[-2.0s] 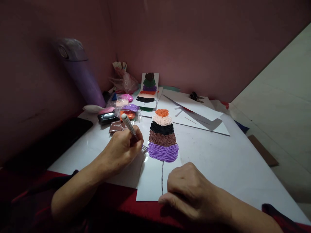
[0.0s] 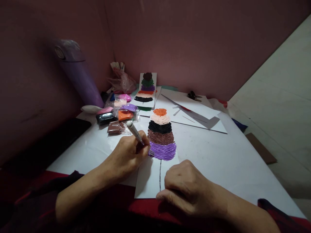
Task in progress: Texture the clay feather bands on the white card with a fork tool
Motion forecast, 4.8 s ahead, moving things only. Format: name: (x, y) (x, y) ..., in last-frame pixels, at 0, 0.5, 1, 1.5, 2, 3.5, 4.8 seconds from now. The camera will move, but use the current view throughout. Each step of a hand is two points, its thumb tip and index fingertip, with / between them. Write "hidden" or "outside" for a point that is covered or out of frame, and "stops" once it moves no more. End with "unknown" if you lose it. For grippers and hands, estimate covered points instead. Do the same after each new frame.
metal fork with white patterned handle: (139, 138) (135, 134) (131, 133) (123, 131) (132, 135) (128, 133) (133, 135)
left hand: (147, 146)/(147, 150) (142, 145)/(143, 148) (137, 143)/(139, 145) (140, 139)/(140, 142) (143, 144)/(143, 148) (138, 141)/(139, 145) (141, 144)/(143, 147)

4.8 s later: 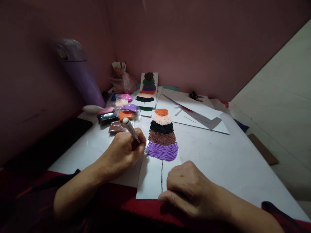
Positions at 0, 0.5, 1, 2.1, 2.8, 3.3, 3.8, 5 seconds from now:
metal fork with white patterned handle: (135, 135) (131, 134) (130, 133) (147, 148) (145, 146) (141, 144) (127, 139) (141, 133)
left hand: (143, 144)/(145, 148) (140, 142)/(142, 146) (140, 141)/(141, 145) (156, 152)/(158, 157) (152, 151)/(155, 156) (146, 150)/(150, 156) (139, 143)/(141, 147) (154, 138)/(153, 140)

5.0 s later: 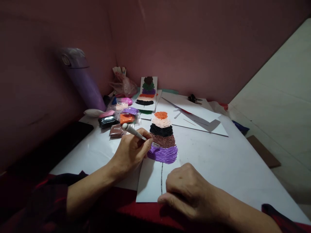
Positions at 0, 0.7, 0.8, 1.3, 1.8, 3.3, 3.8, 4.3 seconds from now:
metal fork with white patterned handle: (141, 136) (146, 137) (146, 137) (145, 135) (138, 130) (121, 129) (172, 177) (234, 180)
left hand: (153, 140)/(152, 143) (155, 142)/(155, 143) (156, 142)/(155, 143) (155, 141)/(154, 143) (149, 138)/(148, 140) (136, 130)/(137, 132) unknown
right hand: (160, 198)/(178, 204) (160, 198)/(176, 203) (160, 198)/(177, 204) (160, 198)/(177, 203) (160, 198)/(177, 203) (160, 197)/(180, 204) (171, 208)/(162, 182) (195, 166)/(181, 161)

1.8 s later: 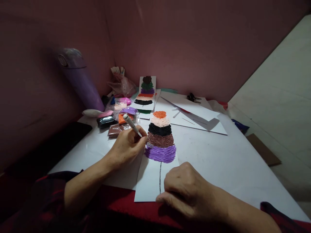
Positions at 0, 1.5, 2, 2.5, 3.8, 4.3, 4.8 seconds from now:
metal fork with white patterned handle: (137, 130) (119, 129) (169, 177) (231, 179) (210, 143) (203, 146) (200, 144)
left hand: (147, 137)/(146, 140) (134, 130)/(135, 132) unknown
right hand: (158, 197)/(175, 203) (158, 196)/(179, 203) (168, 207)/(159, 181) (192, 165)/(178, 160) (185, 146)/(186, 149) (181, 150)/(182, 153) (181, 150)/(181, 153)

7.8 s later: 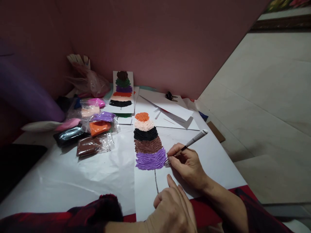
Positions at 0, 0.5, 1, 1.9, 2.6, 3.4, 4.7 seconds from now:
metal fork with white patterned handle: (185, 147) (185, 144) (189, 143) (183, 133) (180, 135) stops
left hand: (188, 203)/(182, 184) (187, 205)/(184, 183) (187, 202)/(182, 184) (187, 200)/(182, 184) (184, 196)/(181, 185) (182, 195)/(182, 186) (181, 193)/(180, 185)
right hand: (170, 157)/(169, 159) (171, 154)/(170, 156) (172, 149)/(173, 150) (169, 138)/(173, 139) (165, 142)/(166, 142) (165, 142)/(164, 143) (168, 141)/(166, 141)

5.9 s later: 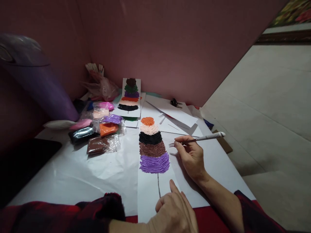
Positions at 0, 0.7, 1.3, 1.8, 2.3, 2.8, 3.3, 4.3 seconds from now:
metal fork with white patterned handle: (196, 139) (191, 162) (134, 151) (139, 150) (141, 150) (138, 148) (134, 145) (127, 139)
left hand: (184, 199)/(182, 191) (188, 165)/(184, 168) (146, 152)/(151, 146) (149, 151)/(151, 148) (151, 151)/(152, 151) (146, 151)/(149, 149) (142, 147)/(146, 144) (135, 139)/(138, 135)
right hand: (176, 142)/(175, 141) (180, 169)/(175, 177) (180, 170)/(171, 173) (160, 212)/(177, 209) (160, 210)/(176, 209) stops

